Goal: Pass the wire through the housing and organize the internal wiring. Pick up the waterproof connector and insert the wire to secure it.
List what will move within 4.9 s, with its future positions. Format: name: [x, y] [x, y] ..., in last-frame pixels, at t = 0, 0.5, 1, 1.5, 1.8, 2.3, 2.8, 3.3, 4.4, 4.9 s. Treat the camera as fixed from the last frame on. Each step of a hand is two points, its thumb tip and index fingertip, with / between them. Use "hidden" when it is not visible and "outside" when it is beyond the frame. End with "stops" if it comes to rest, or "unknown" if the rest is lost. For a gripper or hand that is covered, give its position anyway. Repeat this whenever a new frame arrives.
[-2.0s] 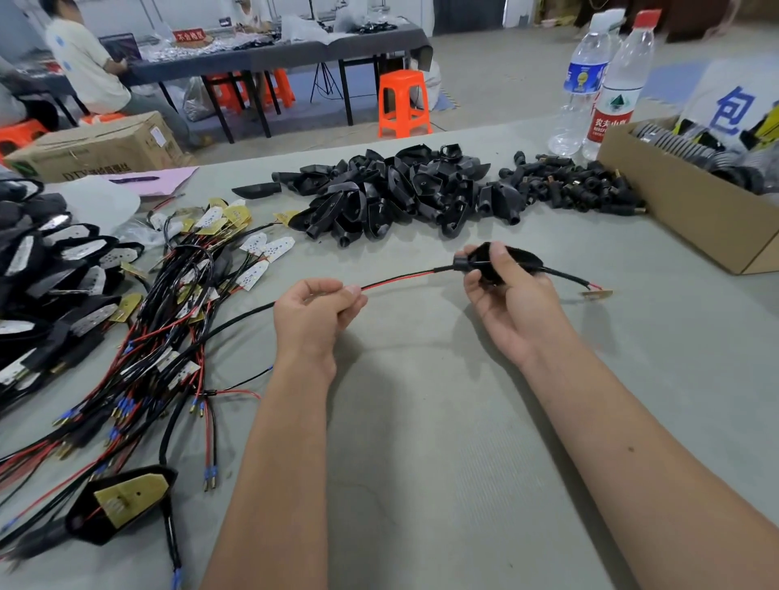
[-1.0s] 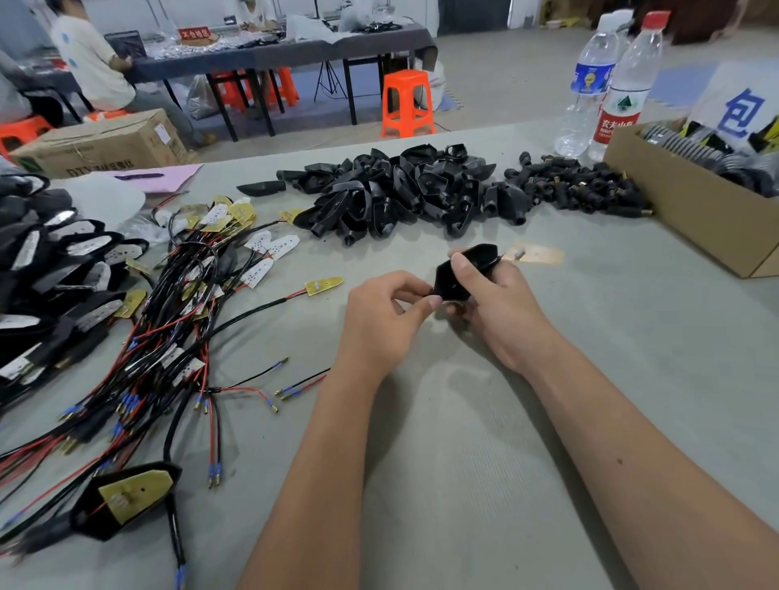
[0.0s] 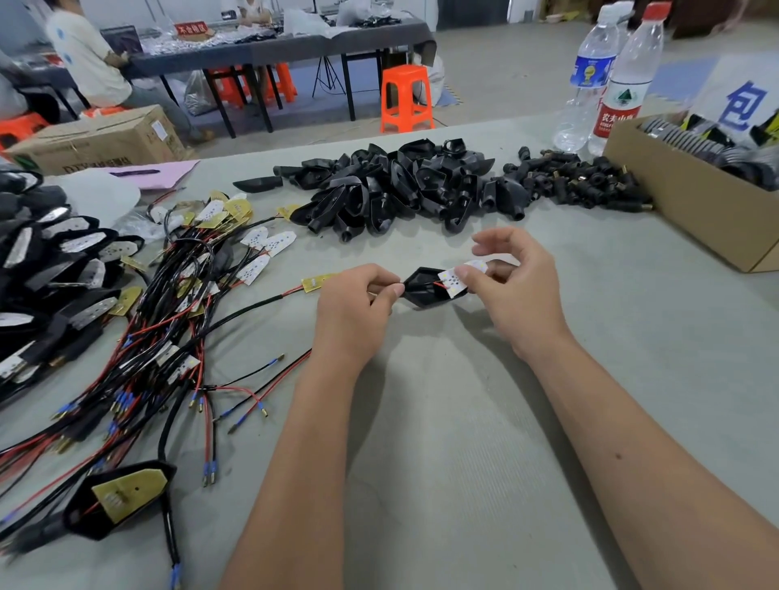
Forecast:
black mirror housing: [428, 287] [455, 281] [476, 256] [489, 257] [489, 260] [512, 260] [493, 318] [508, 318] [473, 461] [481, 471]
red and black wire with LED board: [304, 355] [333, 340] [346, 345] [420, 283] [429, 283] [401, 239] [454, 228] [452, 240] [402, 347] [402, 351]
left hand: [395, 286]/[399, 286] [430, 283]/[427, 283] [433, 268]/[434, 270] [408, 286]/[419, 288] [416, 288]/[426, 292] [331, 261]/[347, 257] [454, 233]/[418, 207] [400, 218]/[425, 221] [417, 250]/[430, 252] [438, 258]/[438, 262]
right hand: [460, 270]/[473, 246] [469, 267]/[478, 264] [481, 242]/[472, 253] [492, 244]/[486, 254] [490, 250]/[485, 252] [548, 249]/[531, 256] [520, 324]/[532, 332] [541, 202]/[518, 179] [472, 242]/[493, 229] [483, 240]/[487, 234]

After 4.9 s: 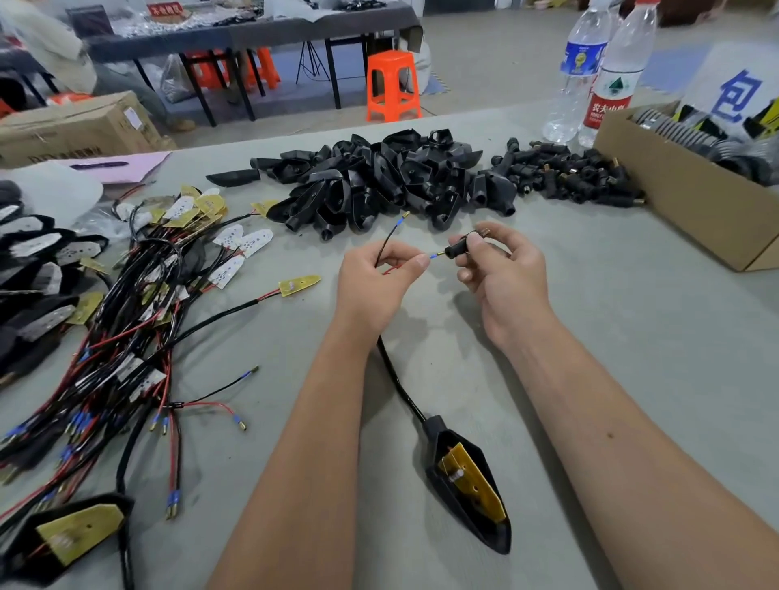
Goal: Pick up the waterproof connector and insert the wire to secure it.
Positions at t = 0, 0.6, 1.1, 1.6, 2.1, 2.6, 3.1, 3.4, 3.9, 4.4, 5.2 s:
black mirror housing: [470, 487] [469, 506] [461, 507] [460, 501] [459, 489] [461, 494] [467, 484] [468, 478] [473, 474] [477, 475] [481, 478]
red and black wire with LED board: [386, 359] [399, 359] [429, 342] [432, 333] [427, 327] [450, 325] [468, 319] [467, 317] [474, 316] stops
black cylindrical connector: [460, 247] [461, 248] [479, 241] [471, 243] [451, 254] [460, 252] [468, 247] stops
left hand: [423, 259]/[423, 264] [423, 268]/[438, 254] [429, 267]/[428, 264] [431, 269]/[430, 260] [419, 267]/[424, 240] [390, 235]/[405, 234] [438, 264]/[444, 267] [433, 256]/[438, 256] [441, 258]/[444, 263] [440, 257]/[444, 260] [445, 266]/[443, 259]
right hand: [470, 240]/[475, 233] [471, 241]/[480, 236] [486, 235]/[494, 233] [478, 234]/[484, 233] [469, 233]/[453, 241] [480, 234]/[463, 233] [491, 233]/[471, 232] [493, 233]/[474, 231] [490, 230]/[472, 228] [489, 227]/[474, 227] [481, 222]/[480, 237]

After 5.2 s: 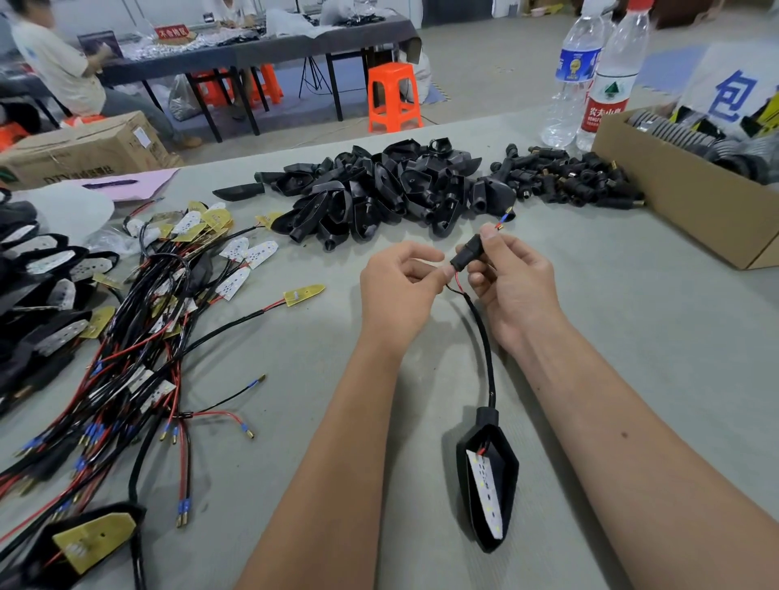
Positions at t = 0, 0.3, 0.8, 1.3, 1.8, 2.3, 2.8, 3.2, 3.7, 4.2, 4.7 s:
black mirror housing: [488, 483] [486, 484] [487, 505] [431, 446] [400, 433] [394, 430] [397, 426] [398, 437] [399, 398] [394, 374] [391, 367]
red and black wire with LED board: [480, 325] [460, 323] [453, 334] [440, 296] [432, 287] [429, 279] [423, 286] [427, 282] [475, 257] [478, 250] [488, 236]
black cylindrical connector: [467, 253] [469, 251] [473, 258] [491, 257] [476, 254] [469, 253] [452, 256] [447, 263] [457, 271] [449, 269] [449, 270]
left hand: [446, 273]/[444, 266] [445, 277]/[451, 274] [455, 267]/[458, 272] [456, 291]/[456, 291] [440, 282]/[444, 288] [427, 280]/[435, 286] [431, 281]/[432, 282] [434, 268]/[438, 277] [444, 283]/[445, 288] [433, 281]/[437, 290] [428, 283]/[437, 290]
right hand: [480, 228]/[479, 242] [484, 229]/[485, 244] [502, 223]/[485, 237] [553, 228]/[533, 240] [496, 229]/[508, 232] [498, 233]/[505, 235] [468, 240]/[472, 242] [470, 239]/[464, 244] [524, 230]/[517, 237] [490, 237]/[491, 236] [462, 243]/[465, 247]

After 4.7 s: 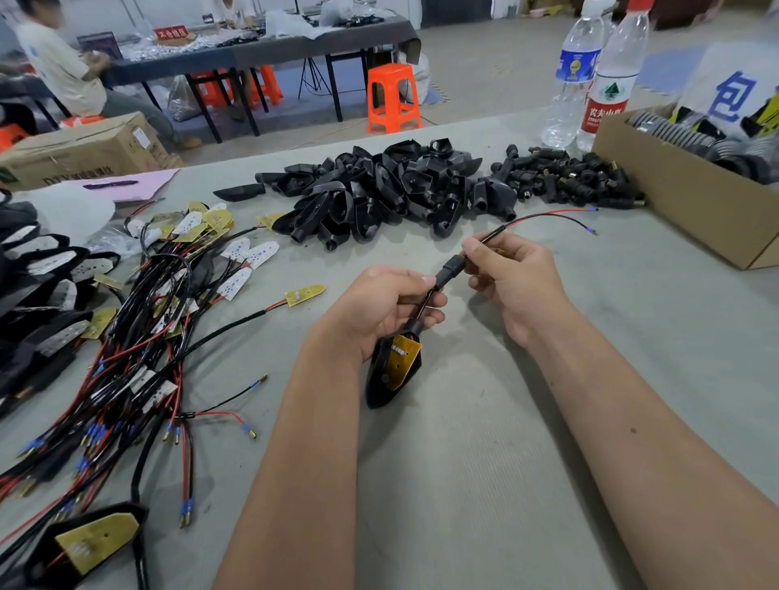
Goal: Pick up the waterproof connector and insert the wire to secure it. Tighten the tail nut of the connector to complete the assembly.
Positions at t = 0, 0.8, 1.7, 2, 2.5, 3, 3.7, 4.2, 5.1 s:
black mirror housing: [393, 367] [394, 348] [398, 317] [406, 301] [390, 285] [403, 292] [399, 287] [405, 275] [404, 265]
red and black wire with LED board: [489, 236] [505, 231] [528, 222] [551, 219] [540, 222] [543, 227] [545, 220] [562, 226] [550, 222]
black cylindrical connector: [450, 270] [444, 280] [449, 264] [461, 256] [445, 259] [453, 264] [442, 263] [454, 258] [452, 254]
left hand: [430, 283]/[439, 290] [445, 307]/[431, 289] [420, 281]/[415, 276] [438, 301]/[424, 279] [412, 283]/[411, 266] [425, 290]/[427, 274] [420, 279]/[416, 270] [396, 277]/[403, 270] [386, 262]/[398, 258]
right hand: [464, 243]/[466, 248] [489, 231]/[488, 237] [468, 243]/[470, 247] [484, 233]/[488, 243] [468, 240]/[473, 240] [471, 243]/[477, 245] [483, 232]/[482, 243] [499, 229]/[497, 239] [481, 232]/[484, 247]

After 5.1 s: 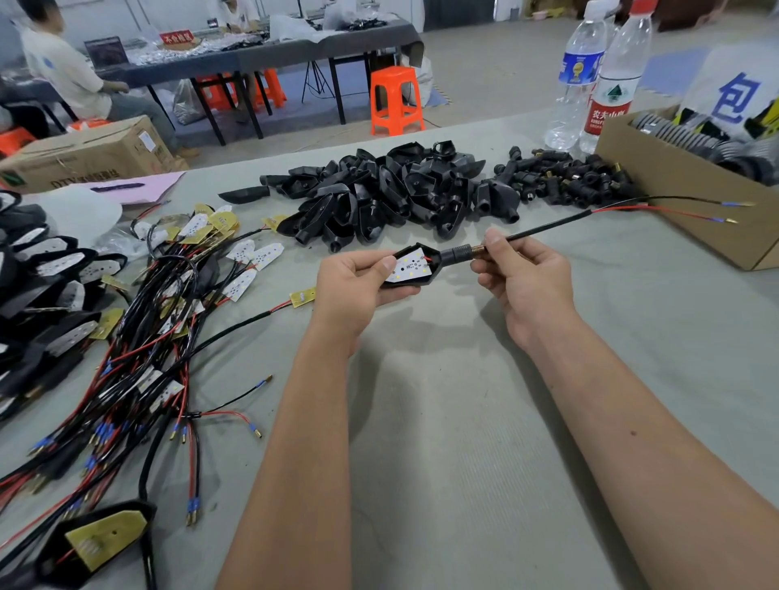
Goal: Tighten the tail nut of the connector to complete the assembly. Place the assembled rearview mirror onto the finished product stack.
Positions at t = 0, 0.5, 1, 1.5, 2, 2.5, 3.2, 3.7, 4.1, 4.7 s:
black mirror housing: [408, 266] [402, 266] [406, 272] [405, 270] [381, 269] [370, 241] [34, 320] stops
red and black wire with LED board: [554, 224] [551, 229] [549, 235] [545, 237] [545, 265] [437, 368] outside outside stops
black cylindrical connector: [456, 255] [451, 255] [454, 259] [454, 259] [424, 273] [384, 287] outside outside stops
red and black wire with LED board: [220, 335] [220, 335] [220, 335] [220, 335] [220, 335] [220, 335] [220, 335] [220, 335] [218, 331] [375, 266]
left hand: [390, 263]/[402, 260] [385, 264]/[395, 259] [389, 270]/[401, 264] [389, 272]/[400, 264] [361, 258]/[372, 255] [317, 229]/[355, 258] outside [47, 369]/[53, 365] [183, 338]/[189, 329] [301, 283]/[301, 324]
right hand: [485, 234]/[487, 248] [496, 232]/[493, 243] [491, 239]/[491, 248] [489, 241]/[487, 252] [450, 246]/[458, 262] [368, 275]/[383, 295] [9, 366]/[12, 289] [84, 324]/[80, 326] [203, 332]/[208, 329] [406, 246]/[403, 249]

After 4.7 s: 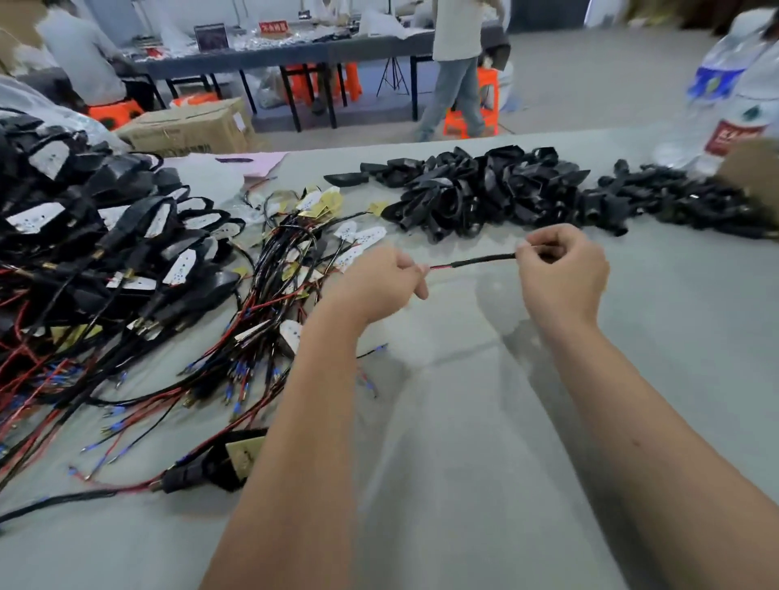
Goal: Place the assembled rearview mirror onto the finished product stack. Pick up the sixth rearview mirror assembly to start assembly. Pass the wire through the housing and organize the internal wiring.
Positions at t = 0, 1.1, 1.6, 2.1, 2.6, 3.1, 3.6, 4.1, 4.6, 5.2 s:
red and black wire with LED board: [493, 258] [622, 244] [627, 235] [622, 235] [630, 242] [619, 249] [615, 251] [618, 237] [517, 244] [479, 304]
black mirror housing: [469, 221] [556, 228] [564, 245] [497, 329] [486, 286] [512, 286] [531, 275] [537, 266] [598, 251] [569, 270]
left hand: [424, 263]/[422, 300] [547, 229]/[555, 227] [570, 252]/[553, 274] [490, 310]/[501, 295] [465, 287]/[466, 277] [485, 283]/[499, 281] [510, 282]/[505, 283] [494, 276]/[505, 279] [404, 277]/[411, 279] [403, 252]/[387, 244]
right hand: [525, 243]/[523, 245] [611, 263]/[587, 274] [596, 262]/[597, 269] [550, 270]/[560, 268] [547, 268]/[556, 266] [532, 277]/[543, 275] [528, 277]/[539, 279] [553, 257]/[564, 245] [626, 241]/[604, 244] [612, 236]/[600, 250]

